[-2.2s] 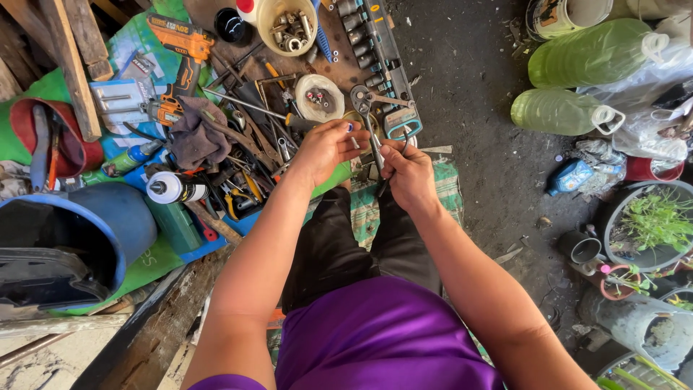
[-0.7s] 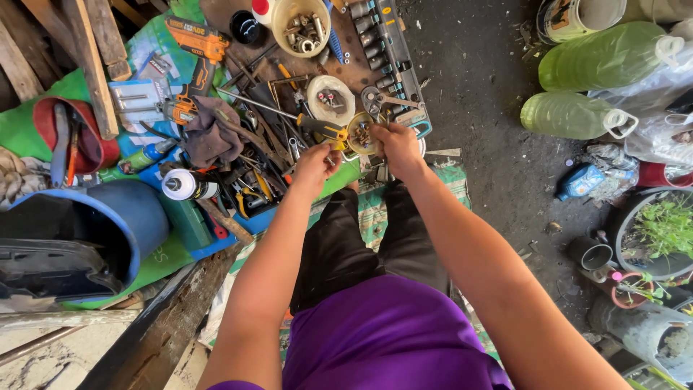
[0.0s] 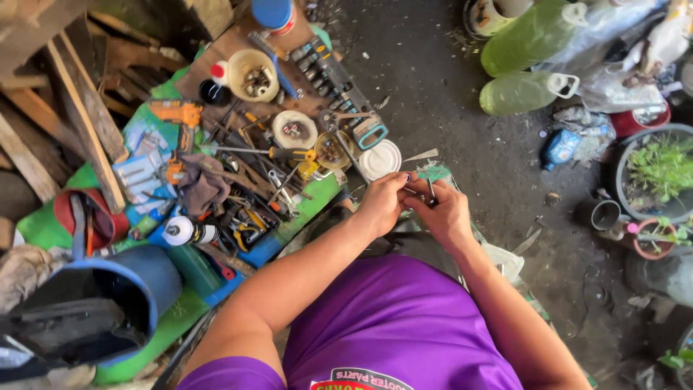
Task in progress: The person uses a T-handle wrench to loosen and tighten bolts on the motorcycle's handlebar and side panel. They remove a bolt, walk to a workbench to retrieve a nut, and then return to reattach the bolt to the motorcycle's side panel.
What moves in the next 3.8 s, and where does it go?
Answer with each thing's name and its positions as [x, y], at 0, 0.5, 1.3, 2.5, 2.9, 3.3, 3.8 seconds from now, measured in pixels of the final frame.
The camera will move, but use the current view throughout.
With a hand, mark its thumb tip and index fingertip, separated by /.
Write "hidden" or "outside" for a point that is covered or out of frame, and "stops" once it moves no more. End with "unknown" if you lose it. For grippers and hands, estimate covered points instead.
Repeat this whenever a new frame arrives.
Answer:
L-shaped hex key: [431, 192] [614, 278] outside outside outside outside hidden
blue bolt: [409, 178] [581, 256] [631, 388] outside outside outside hidden
left hand: [409, 175]/[415, 175] [580, 256]/[590, 246] outside outside outside outside outside
right hand: [406, 201]/[411, 188] [576, 266]/[578, 256] [603, 372]/[603, 371] outside outside outside outside

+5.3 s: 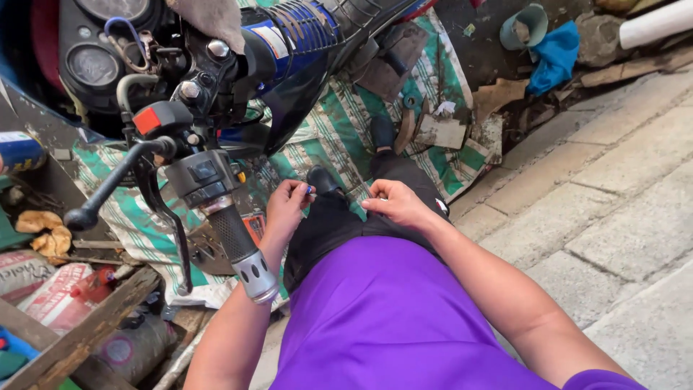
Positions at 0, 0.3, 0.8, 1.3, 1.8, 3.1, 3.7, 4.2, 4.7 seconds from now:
L-shaped hex key: hidden [361, 155] [413, 114] [408, 123] [384, 121] [333, 94] stops
blue bolt: [310, 190] [317, 175] [384, 103] [382, 111] [369, 110] [321, 84] [321, 80] [318, 68] [318, 67]
left hand: [302, 184]/[307, 186] [312, 169]/[316, 170] [377, 96]/[378, 99] [379, 103]/[380, 107] [365, 103]/[364, 104] [323, 85]/[325, 85] [324, 81]/[326, 80] [322, 74]/[325, 71] [323, 77]/[327, 69]
right hand: [365, 202]/[367, 201] [379, 172]/[371, 175] [439, 124]/[427, 125] [429, 134]/[420, 137] [390, 128]/[387, 132] [339, 99]/[336, 103] [339, 97]/[337, 100] [337, 88]/[334, 94] [333, 88]/[332, 94]

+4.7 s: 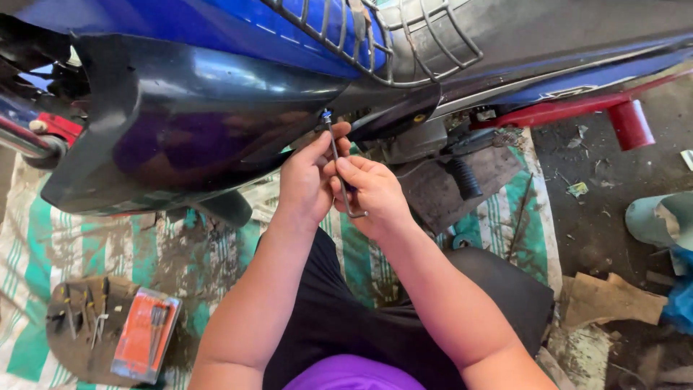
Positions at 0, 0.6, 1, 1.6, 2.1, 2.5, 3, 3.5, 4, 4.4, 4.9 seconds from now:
L-shaped hex key: [339, 171] [333, 170] [337, 172] [325, 171] [332, 158] [332, 174] [332, 169] [331, 165] [331, 162] [332, 153] [336, 159]
left hand: [328, 135]/[344, 129] [324, 133]/[341, 137] [327, 147]/[342, 146] [320, 142]/[335, 145] [327, 141]/[342, 141] [325, 141]/[338, 144] [324, 140]/[344, 142] stops
right hand: [336, 160]/[331, 170] [333, 173]/[331, 184] [338, 165]/[335, 184] [323, 171]/[328, 186] [332, 171]/[338, 194] [324, 170]/[331, 189] [331, 173]/[335, 187] [327, 172]/[329, 186] [325, 176]/[331, 192] [324, 174]/[337, 191] [327, 163]/[331, 182]

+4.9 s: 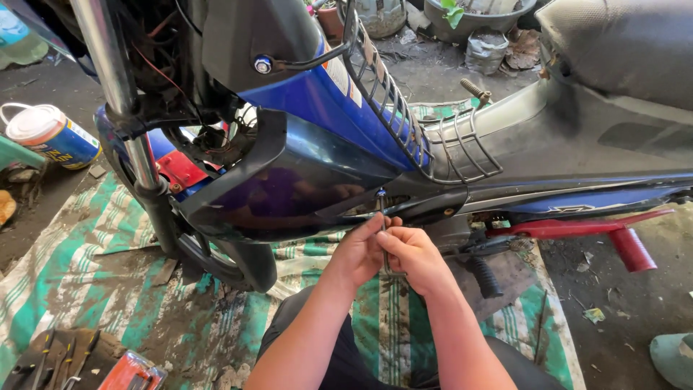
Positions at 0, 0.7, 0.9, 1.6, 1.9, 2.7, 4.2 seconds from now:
right hand: [379, 234]/[379, 250] [381, 231]/[383, 251] [374, 243]/[384, 258] [382, 235]/[384, 253] [379, 240]/[382, 253] [378, 230]/[381, 250] [369, 258]/[393, 261]

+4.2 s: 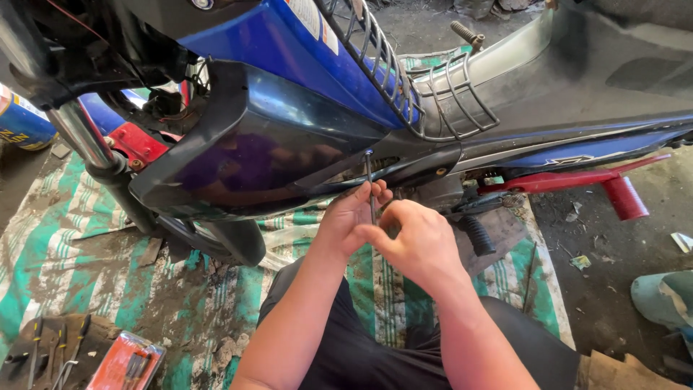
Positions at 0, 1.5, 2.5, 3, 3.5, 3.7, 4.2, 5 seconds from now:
L-shaped hex key: [371, 193] [376, 200] [383, 202] [401, 189] [406, 158] [407, 157] [407, 155] [401, 151]
left hand: [368, 184]/[377, 189] [371, 185]/[381, 188] [393, 211]/[398, 209] [371, 197]/[379, 191] [374, 169]/[385, 166] [375, 170]/[385, 166] [372, 165]/[383, 164] [372, 165]/[383, 164]
right hand: [358, 227]/[383, 228] [374, 234]/[382, 247] [382, 258]/[396, 253] [431, 166]/[421, 172] [431, 131]/[423, 142] [433, 133]/[425, 142] [432, 131]/[427, 139] [412, 134]/[411, 137]

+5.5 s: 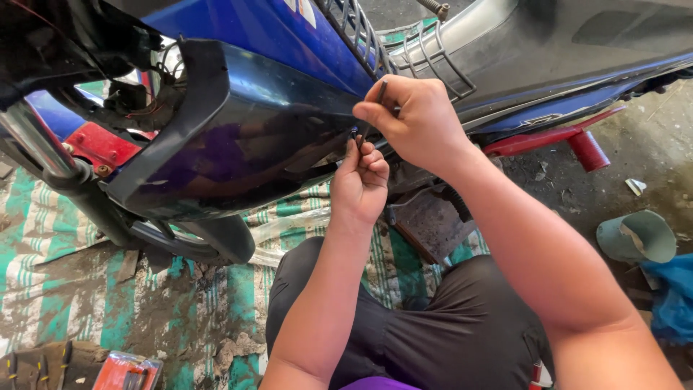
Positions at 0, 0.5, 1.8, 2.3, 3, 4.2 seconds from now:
L-shaped hex key: [371, 117] [388, 127] [386, 142] [391, 137] [389, 136] [424, 171]
left hand: [352, 140]/[361, 138] [353, 138]/[363, 135] [348, 146]/[363, 144] [352, 144]/[366, 142] [350, 142]/[364, 142] [417, 219]/[419, 220]
right hand: [361, 103]/[371, 112] [427, 85]/[410, 101] [423, 116]/[409, 120] [419, 120]/[408, 126] [421, 110]/[411, 120] [413, 186]/[407, 202]

